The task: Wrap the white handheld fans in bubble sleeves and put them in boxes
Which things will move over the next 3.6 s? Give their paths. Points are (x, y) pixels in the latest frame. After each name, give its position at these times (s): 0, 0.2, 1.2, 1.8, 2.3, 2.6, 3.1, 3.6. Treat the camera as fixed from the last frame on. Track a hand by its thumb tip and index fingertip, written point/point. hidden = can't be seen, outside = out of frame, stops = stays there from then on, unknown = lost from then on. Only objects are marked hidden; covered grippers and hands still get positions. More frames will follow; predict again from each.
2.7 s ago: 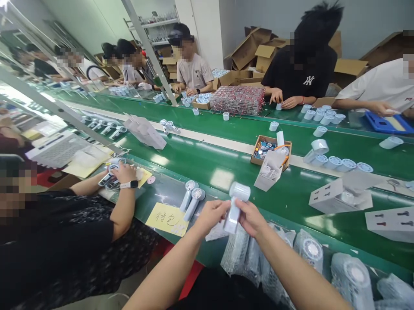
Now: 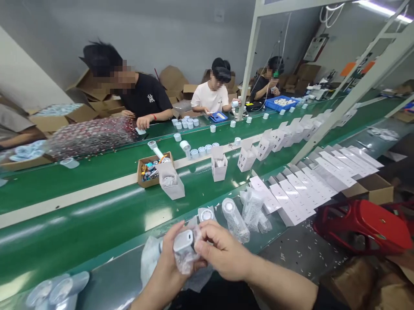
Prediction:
white handheld fan: (186, 245) (191, 235) (95, 205) (125, 203) (143, 201) (145, 202) (147, 199) hidden
bubble wrap sleeve: (186, 253) (189, 240) (90, 207) (123, 204) (144, 202) (145, 203) (148, 199) hidden
small white box: hidden hidden (140, 207) (141, 199) (144, 204) (145, 205) (151, 202) (157, 195)
white handheld fan: outside outside outside outside outside outside outside (52, 308)
left hand: (199, 256)/(184, 221) (192, 242)/(198, 227) (40, 217)/(44, 217) (137, 197)/(141, 196) (135, 211)/(133, 193) (142, 215)/(143, 200) (146, 205)/(144, 202) (67, 303)/(62, 306)
right hand: (193, 246)/(199, 245) (244, 180)/(246, 174) (142, 215)/(136, 198) (147, 211)/(144, 195) (143, 210)/(137, 196) (139, 212)/(136, 197) (149, 207)/(150, 195) (165, 202)/(155, 187)

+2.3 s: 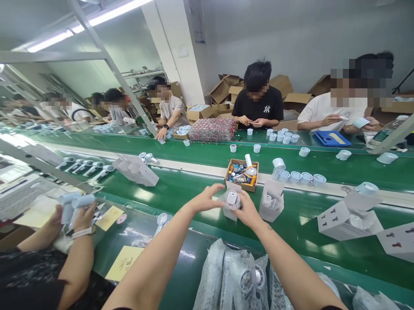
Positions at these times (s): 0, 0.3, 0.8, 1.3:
small white box: (232, 203) (232, 204) (235, 203) (240, 199)
white handheld fan: (164, 241) (164, 241) (164, 241) (167, 232)
left hand: (226, 207)/(229, 189) (226, 212)/(230, 198) (233, 205)/(231, 200) (172, 236)/(170, 234)
right hand: (230, 209)/(229, 193) (227, 209)/(229, 193) (232, 206)/(235, 195) (246, 212)/(241, 190)

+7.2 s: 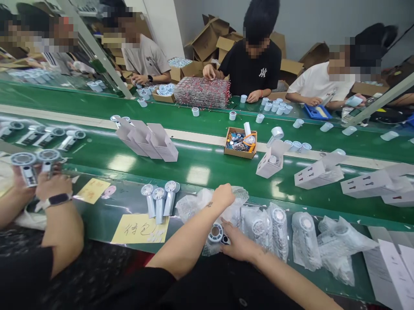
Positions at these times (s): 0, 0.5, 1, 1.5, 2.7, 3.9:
white handheld fan: hidden (258, 255) (260, 260) (258, 255) (213, 245) (214, 157)
bubble wrap sleeve: (234, 202) (240, 211) (241, 213) (241, 210) (215, 253) (212, 158)
small white box: (164, 144) (164, 144) (164, 144) (164, 144) (164, 144) (224, 167)
left hand: (232, 194)/(232, 191) (244, 209)/(244, 213) (247, 214)/(244, 217) (231, 231)/(237, 227) (232, 271)/(208, 216) (198, 150)/(195, 153)

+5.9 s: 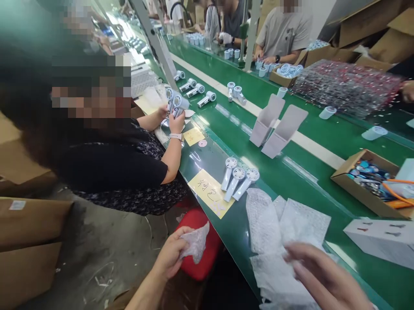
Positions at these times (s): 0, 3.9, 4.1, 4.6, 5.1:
left hand: (191, 244)/(195, 234) outside outside outside outside

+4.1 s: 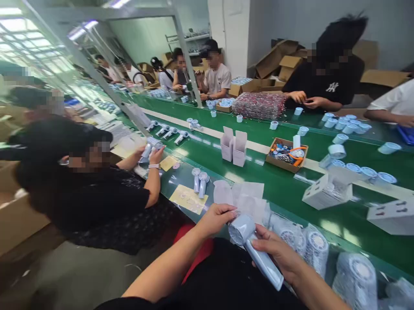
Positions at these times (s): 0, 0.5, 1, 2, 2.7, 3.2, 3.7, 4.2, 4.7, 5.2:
white handheld fan: (254, 248) (269, 250) (283, 244) (245, 162) (279, 149) (291, 168) (301, 173) (301, 173) (301, 173) hidden
bubble wrap sleeve: (243, 211) (251, 207) (260, 209) (243, 161) (279, 149) (291, 167) (301, 172) (301, 172) (301, 172) hidden
small white box: (240, 149) (240, 149) (240, 149) (240, 149) (274, 176) (285, 178) (313, 183) stops
white handheld fan: (203, 183) (203, 183) (203, 183) (203, 183) (203, 183) (203, 183) (203, 182) (235, 190) (240, 215) (267, 237)
bubble wrap sleeve: hidden hidden hidden hidden hidden hidden (219, 188) (219, 188) (229, 192) (248, 192)
left hand: (239, 212)/(242, 215) (244, 228)/(254, 226) (261, 222)/(262, 227) (235, 157)/(232, 159) (267, 152)/(270, 153) (292, 193)/(292, 183) (204, 187)/(199, 186) (222, 200)/(223, 199) (228, 200)/(230, 204) (241, 218)/(247, 222)
right hand: (252, 243)/(243, 227) (260, 232)/(257, 217) (270, 230)/(272, 234) (261, 161)/(264, 150) (273, 176)/(279, 166) (287, 185)/(293, 175) (298, 177)/(304, 173) (235, 179)/(232, 184) (239, 205)/(235, 201) (261, 218)/(262, 213)

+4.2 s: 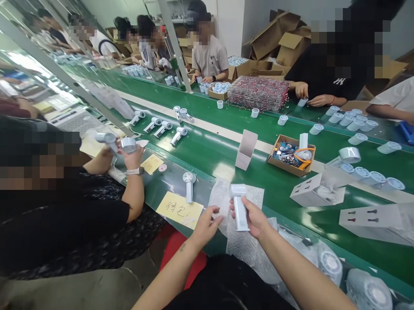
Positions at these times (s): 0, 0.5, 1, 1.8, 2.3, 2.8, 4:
white handheld fan: (240, 208) (252, 253) (296, 296) outside (286, 232) (263, 142) (282, 170)
bubble wrap sleeve: (220, 202) (234, 215) (268, 231) (298, 288) (289, 228) (260, 142) (282, 169)
small white box: (246, 150) (246, 150) (246, 150) (246, 150) (246, 150) hidden (278, 172)
white handheld fan: hidden hidden hidden (205, 194) (205, 194) hidden (198, 186)
left hand: (223, 219)/(223, 214) (232, 224)/(235, 227) (257, 264)/(267, 272) (292, 289)/(290, 295) (281, 262)/(264, 186) (248, 134)/(240, 136) (200, 191)/(196, 198)
right hand: (240, 194)/(235, 199) (252, 241)/(241, 225) (287, 267)/(279, 247) (293, 285)/(293, 292) (285, 241)/(285, 236) unknown

